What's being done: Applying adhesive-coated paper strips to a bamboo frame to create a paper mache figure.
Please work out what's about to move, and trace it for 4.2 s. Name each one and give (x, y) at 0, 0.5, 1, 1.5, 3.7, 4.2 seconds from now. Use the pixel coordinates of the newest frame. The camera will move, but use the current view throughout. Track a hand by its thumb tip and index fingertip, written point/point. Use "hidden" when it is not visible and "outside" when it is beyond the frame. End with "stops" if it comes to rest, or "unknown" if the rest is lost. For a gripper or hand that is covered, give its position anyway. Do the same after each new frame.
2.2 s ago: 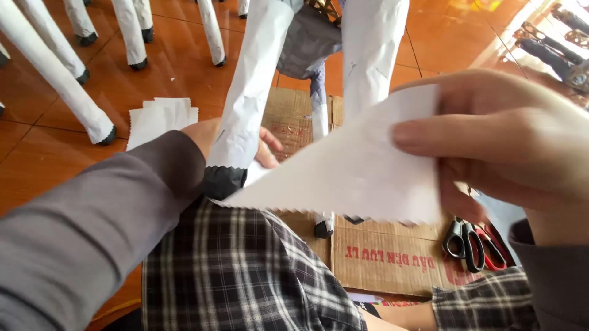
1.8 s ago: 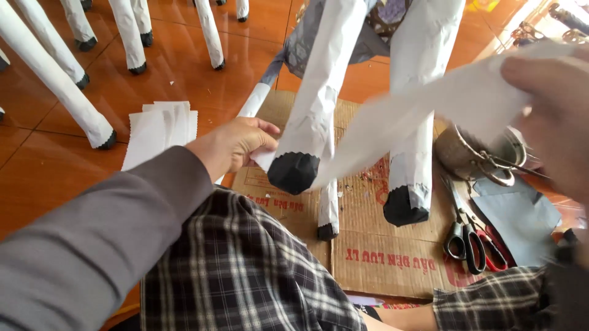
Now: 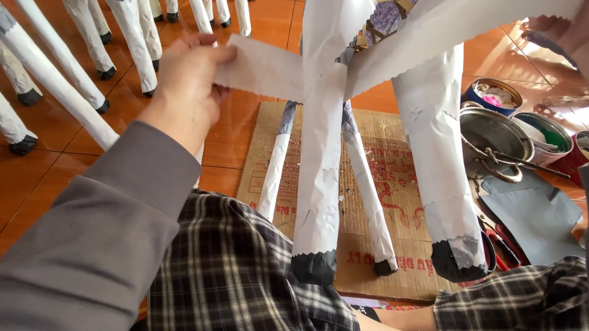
paper mache horse figure: (368, 101) (368, 101) (368, 101) (368, 101) (374, 91) (367, 68)
wide white paper strip: (377, 64) (374, 63) (400, 49) (418, 37) (340, 25) (334, 11)
left hand: (226, 49)/(215, 35) outside outside (379, 30)/(397, 16) outside outside

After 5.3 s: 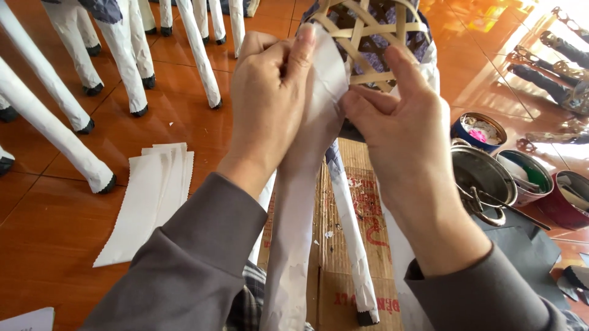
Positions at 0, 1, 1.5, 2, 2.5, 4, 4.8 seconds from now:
paper mache horse figure: (345, 120) (346, 123) (366, 135) (297, 92) (287, 102) stops
wide white paper strip: (322, 83) (336, 92) (339, 107) hidden hidden hidden hidden
folded bundle of white paper strips: (138, 207) (138, 207) (138, 207) (138, 207) (138, 207) (138, 207) (177, 239)
left hand: (314, 39)/(304, 81) (306, 38)/(264, 24) (330, 301)/(301, 230) (255, 197)/(252, 166) (160, 164)/(185, 140) (141, 268)/(115, 245) (116, 211)/(112, 204)
right hand: (349, 100)/(386, 45) (376, 77)/(374, 58) outside/(426, 261) (343, 224)/(342, 166) (405, 214)/(385, 195) (556, 271)/(536, 261) (540, 270)/(518, 260)

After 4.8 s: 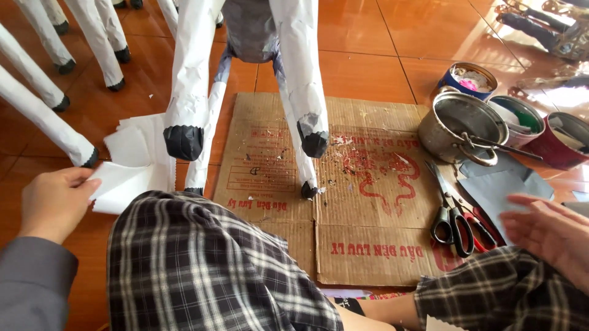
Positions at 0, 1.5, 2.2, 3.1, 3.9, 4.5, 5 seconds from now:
folded bundle of white paper strips: (127, 170) (6, 152) (443, 163) (400, 219) (399, 228) (402, 231) (398, 222)
left hand: (92, 185)/(87, 179) (127, 205)/(122, 206) (105, 183)/(117, 184) (415, 181)/(441, 188) (442, 189)/(456, 174) (435, 204)/(441, 155) (451, 221)/(436, 160)
right hand: (535, 203)/(512, 198) (122, 193)/(126, 152) (568, 131)/(526, 140) outside (470, 169)/(464, 161) (456, 159)/(450, 148) (452, 178)/(448, 175)

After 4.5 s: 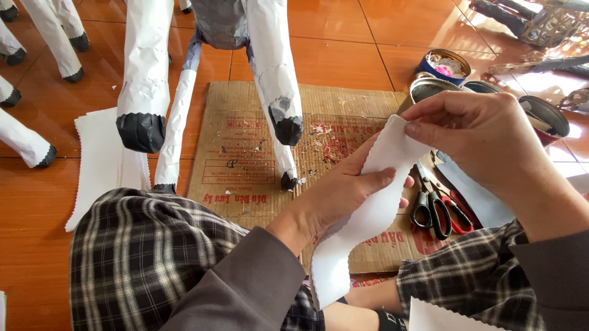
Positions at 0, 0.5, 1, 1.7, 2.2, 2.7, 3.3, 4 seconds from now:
folded bundle of white paper strips: (368, 207) (364, 199) (353, 194) (347, 198) (348, 193) (347, 194) (348, 195) (367, 175)
black-handled scissors: (428, 202) (428, 202) (428, 202) (426, 220) (419, 227) stops
red-handled scissors: (451, 200) (451, 200) (451, 200) (451, 200) (443, 192) (439, 195) (431, 190) (493, 147)
left hand: (392, 174)/(399, 127) (405, 189)/(395, 133) (372, 160)/(384, 162) (367, 168)/(377, 166) (350, 174)/(358, 167) (348, 173)/(359, 163) (348, 174)/(357, 169) (365, 158)/(357, 123)
right hand: (413, 129)/(407, 119) (409, 149)/(405, 146) (440, 198)/(436, 182) (429, 223)/(446, 234) (466, 222)/(465, 199) (458, 204)/(458, 212) (441, 213)/(438, 194) (509, 148)/(473, 172)

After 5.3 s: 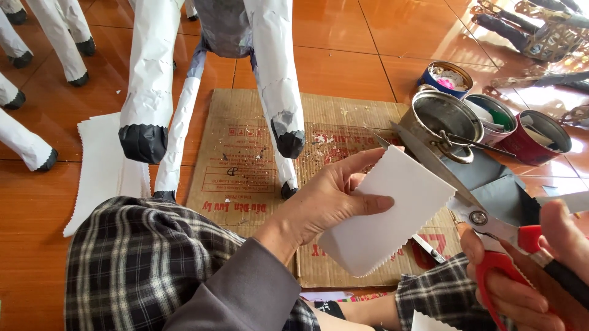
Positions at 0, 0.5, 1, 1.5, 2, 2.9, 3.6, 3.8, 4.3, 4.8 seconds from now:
folded bundle of white paper strips: (391, 210) (388, 210) (385, 205) (396, 200) (366, 215) (373, 137) (368, 169) (371, 160) (384, 155) (382, 155)
red-handled scissors: (483, 221) (476, 225) (497, 175) (473, 176) hidden (488, 237) (463, 197) (460, 226) (459, 213) (456, 194)
left hand: (386, 206)/(392, 152) (386, 205)/(392, 154) (387, 205)/(389, 148) (399, 198)/(391, 141) (356, 177)/(374, 175) (351, 170)/(355, 115) (351, 173)/(358, 134) (342, 176)/(352, 131) (355, 182)/(364, 137) (358, 178)/(366, 137)
right hand: (560, 188)/(474, 257) (521, 205)/(464, 265) (553, 171)/(466, 180) (433, 185)/(439, 171) (417, 282)/(401, 236) (546, 212)/(429, 245) (504, 160)/(415, 192) (454, 201)/(431, 205) (506, 171)/(412, 198) (470, 156)/(421, 190)

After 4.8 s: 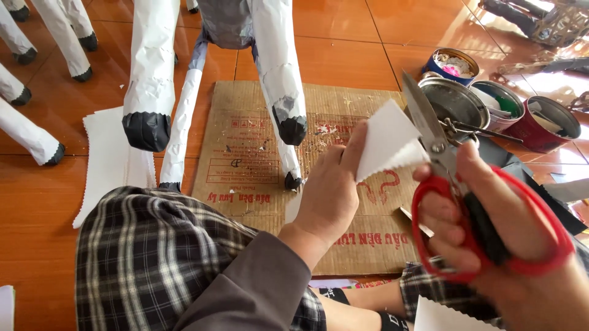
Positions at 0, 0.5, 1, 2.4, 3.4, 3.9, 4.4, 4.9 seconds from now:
folded bundle of white paper strips: (382, 143) (335, 191) (358, 212) (372, 199) stops
red-handled scissors: (446, 165) (446, 197) (448, 183) stops
thin glue brush: hidden hidden hidden (463, 129) (375, 170) (369, 168) (386, 241) (414, 212)
left hand: (358, 167)/(365, 125) (343, 166)/(345, 147) (367, 186)/(389, 200) (340, 213)/(337, 210) (338, 209)/(347, 206) (342, 197)/(331, 204) (338, 212)/(340, 208) (337, 214)/(338, 206)
right hand: (472, 140)/(422, 176) (445, 213)/(456, 208) (406, 188)/(376, 194) (483, 149)/(474, 135) (403, 185)/(391, 181) (386, 178)/(378, 178) (433, 267)/(418, 261) (451, 228)/(438, 226)

